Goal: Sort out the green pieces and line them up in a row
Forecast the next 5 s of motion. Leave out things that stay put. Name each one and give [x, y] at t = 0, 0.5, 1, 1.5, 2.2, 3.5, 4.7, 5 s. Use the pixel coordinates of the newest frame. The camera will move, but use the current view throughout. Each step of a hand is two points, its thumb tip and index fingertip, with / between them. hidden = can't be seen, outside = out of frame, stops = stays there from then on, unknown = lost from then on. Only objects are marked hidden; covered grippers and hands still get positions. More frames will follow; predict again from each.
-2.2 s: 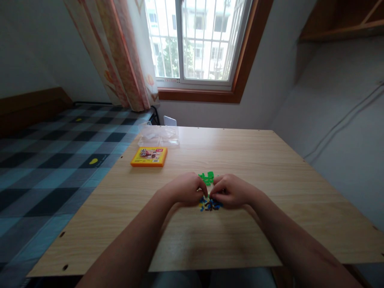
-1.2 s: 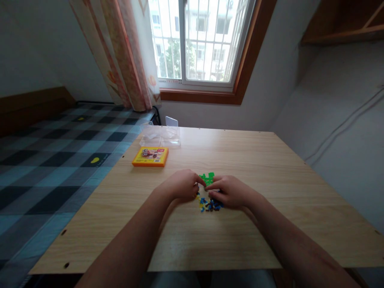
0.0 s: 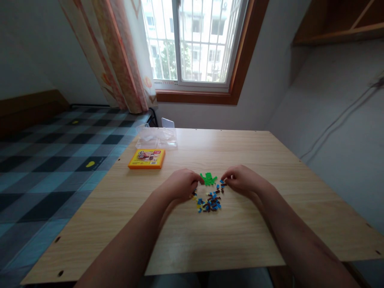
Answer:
left hand: [196, 183]/[203, 184] [191, 172]/[198, 172] [192, 176]/[191, 177] [195, 186]/[187, 188] [194, 187]/[187, 189] [188, 192]/[186, 193] [184, 197]/[185, 193] [192, 197]/[185, 192]
right hand: [228, 181]/[221, 182] [225, 188]/[217, 190] [227, 184]/[221, 184] [221, 190]/[215, 193] [219, 190]/[211, 192] [223, 196]/[216, 195] [227, 197]/[225, 197] [223, 201]/[224, 200]

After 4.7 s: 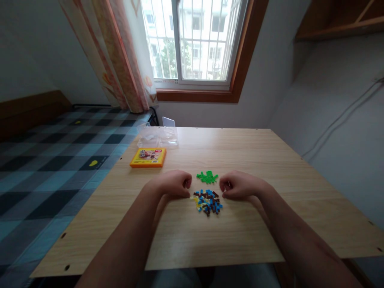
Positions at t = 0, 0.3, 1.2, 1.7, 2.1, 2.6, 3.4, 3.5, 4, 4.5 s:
small green brick: hidden hidden hidden [214, 176] [218, 163] [209, 160] [201, 159] [201, 159] [200, 159] [195, 158]
left hand: [185, 194]/[185, 191] [193, 194]/[186, 190] [195, 165]/[187, 174] [190, 159]/[186, 169] [191, 162]/[189, 165] [190, 160]/[190, 154] [192, 164]/[200, 161] [191, 165]/[200, 161] [190, 164]/[199, 159] [194, 161]/[197, 161]
right hand: [227, 195]/[226, 194] [224, 199]/[225, 198] [218, 171]/[215, 171] [217, 176]/[213, 176] [220, 164]/[218, 164] [211, 159]/[209, 159] [207, 160]/[202, 160] [207, 161]/[202, 160] [206, 162]/[200, 161] [204, 174]/[204, 170]

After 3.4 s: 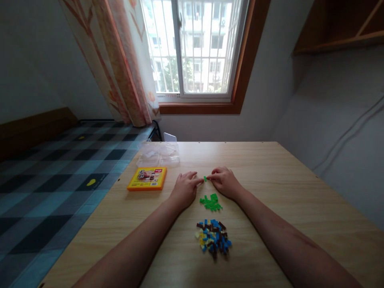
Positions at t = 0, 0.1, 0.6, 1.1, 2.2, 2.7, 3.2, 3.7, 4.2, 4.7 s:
small green brick: [205, 178] [205, 178] [204, 178] [199, 177] stops
right hand: [212, 179]/[206, 179] [212, 180]/[206, 179] [211, 181]/[205, 180] [210, 197]/[210, 192] [211, 183]/[208, 183] [204, 187]/[202, 186] [207, 182]/[204, 182] [208, 183]/[203, 182] [205, 184]/[201, 184] [206, 182]/[200, 181]

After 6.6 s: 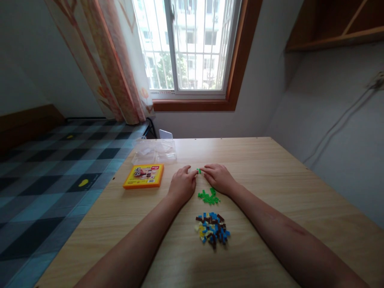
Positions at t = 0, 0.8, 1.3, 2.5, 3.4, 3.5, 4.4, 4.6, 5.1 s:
small green brick: hidden hidden hidden [205, 184] [207, 175] [208, 175] [205, 171] stops
left hand: [194, 178]/[198, 172] [201, 188]/[195, 188] [199, 186]/[194, 187] [199, 187]/[194, 186] [193, 180]/[195, 180] [193, 179]/[195, 180] [197, 179]/[200, 172] stops
right hand: [205, 175]/[200, 170] [212, 187]/[201, 173] [211, 188]/[201, 173] [207, 186]/[203, 182] [209, 175]/[206, 175] [210, 173]/[206, 172] [209, 172]/[204, 172] stops

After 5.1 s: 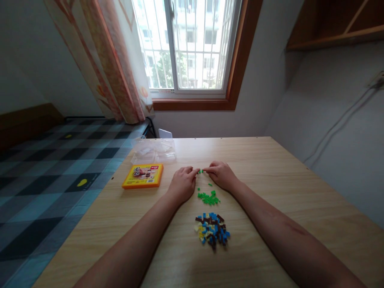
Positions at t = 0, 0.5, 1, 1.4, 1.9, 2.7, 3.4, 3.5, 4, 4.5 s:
small green brick: [203, 170] [203, 170] [203, 171] hidden hidden [203, 181] stops
left hand: [195, 177]/[200, 170] [196, 177]/[201, 172] [191, 177]/[198, 170] [193, 176]/[198, 172] [192, 176]/[198, 170] [198, 187]/[196, 187] [195, 192]/[193, 189] [195, 191]/[193, 188] [197, 194]/[194, 189] [199, 197]/[197, 189]
right hand: [207, 172]/[202, 171] [208, 172]/[202, 171] [207, 173]/[201, 167] [206, 175]/[200, 170] [207, 173]/[201, 169] [208, 180]/[204, 181] [208, 179]/[204, 176] [208, 179]/[204, 176] [210, 175]/[206, 172] [209, 175]/[206, 173]

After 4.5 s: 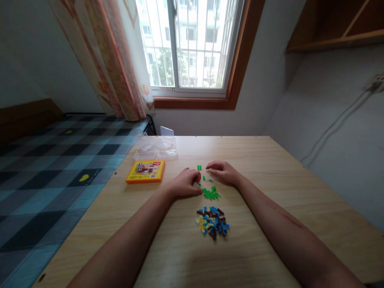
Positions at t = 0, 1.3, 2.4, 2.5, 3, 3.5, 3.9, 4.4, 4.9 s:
left hand: [200, 192]/[197, 184] [199, 177]/[198, 177] [197, 175]/[199, 176] [197, 175]/[199, 176] [195, 175]/[198, 173] [195, 176]/[201, 175] [192, 177]/[198, 181] [192, 182]/[200, 187] [191, 181]/[201, 182]
right hand: [210, 172]/[206, 170] [216, 164]/[212, 162] [216, 190]/[212, 194] [216, 191]/[212, 195] [215, 193]/[214, 198] [220, 198]/[219, 204] [225, 182]/[224, 188] [215, 180]/[208, 177] [216, 179]/[210, 179]

